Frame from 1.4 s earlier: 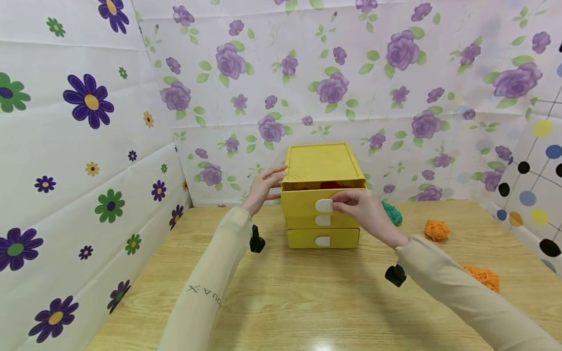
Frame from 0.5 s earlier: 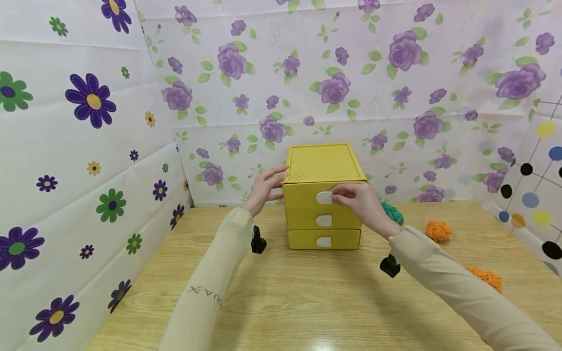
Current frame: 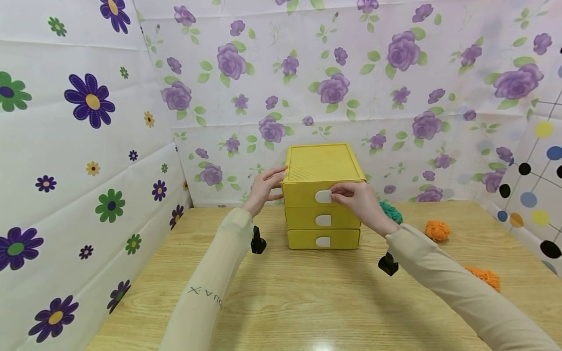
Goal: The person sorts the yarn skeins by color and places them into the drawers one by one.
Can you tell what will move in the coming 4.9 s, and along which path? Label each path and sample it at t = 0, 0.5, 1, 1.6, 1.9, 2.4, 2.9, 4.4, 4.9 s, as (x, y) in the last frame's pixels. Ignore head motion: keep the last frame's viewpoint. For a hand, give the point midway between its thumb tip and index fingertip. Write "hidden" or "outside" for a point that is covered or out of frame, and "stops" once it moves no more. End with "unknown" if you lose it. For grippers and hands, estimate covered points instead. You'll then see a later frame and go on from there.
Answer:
middle yellow drawer with white handle: (323, 218) (323, 218) (323, 218) (323, 218) (323, 218) (324, 219) (323, 222) (326, 236) (327, 238)
right hand: (326, 195) (329, 198) (331, 212) (328, 218) (327, 218) (326, 217) (327, 221) (331, 239) (331, 241)

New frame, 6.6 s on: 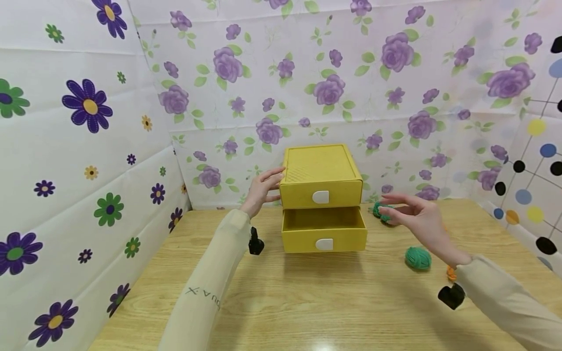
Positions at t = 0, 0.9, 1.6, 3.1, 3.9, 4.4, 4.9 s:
right hand: (379, 203) (408, 193) (430, 196) (429, 221) (426, 225) (429, 223) (426, 218)

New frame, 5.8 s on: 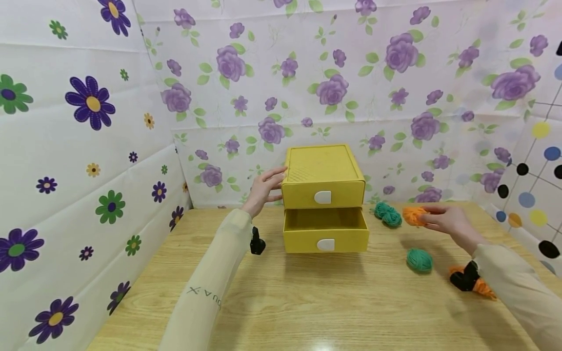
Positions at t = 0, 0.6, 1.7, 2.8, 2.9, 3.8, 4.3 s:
small round orange yarn skein: (415, 216) (399, 213) (373, 213) (328, 212) (324, 213) (307, 212) (328, 225)
right hand: (412, 210) (396, 207) (372, 208) (328, 207) (325, 207) (307, 207) (307, 209)

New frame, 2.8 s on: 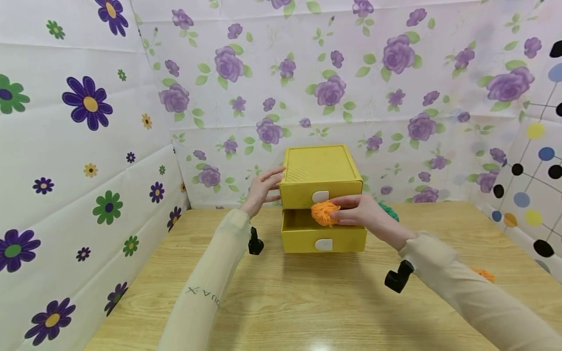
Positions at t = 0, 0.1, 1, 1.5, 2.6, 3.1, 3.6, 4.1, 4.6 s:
small round orange yarn skein: (326, 213) (322, 213) (305, 213) (326, 224) stops
right hand: (326, 207) (323, 207) (305, 207) (305, 209) (338, 209) (370, 211) (392, 213) (418, 224) (434, 234)

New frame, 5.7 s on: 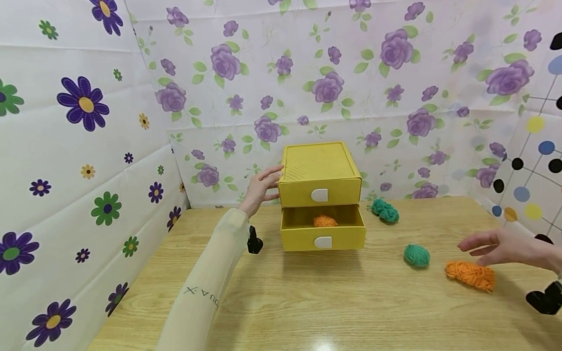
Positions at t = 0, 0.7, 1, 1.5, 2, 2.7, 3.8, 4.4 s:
long orange yarn skein: (471, 275) (471, 275) (471, 275) (470, 277) (468, 277) (448, 255) (416, 229) (390, 221)
right hand: (458, 252) (464, 263) (464, 266) (466, 269) (464, 267) (446, 246) (417, 221) (393, 214)

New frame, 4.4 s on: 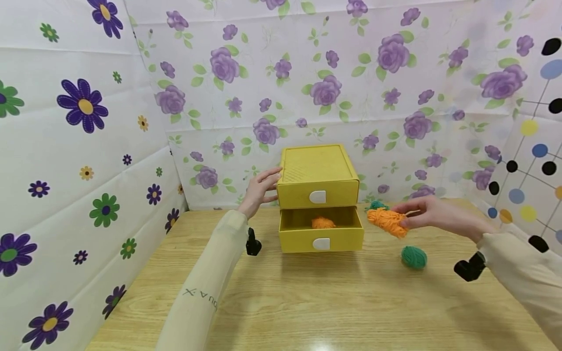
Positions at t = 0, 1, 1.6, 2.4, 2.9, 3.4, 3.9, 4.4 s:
long orange yarn skein: (387, 222) (347, 216) (325, 216) (311, 217) (307, 217) (305, 226) stops
right hand: (391, 215) (351, 210) (327, 210) (311, 211) (305, 209) (304, 209) (313, 210) (323, 217)

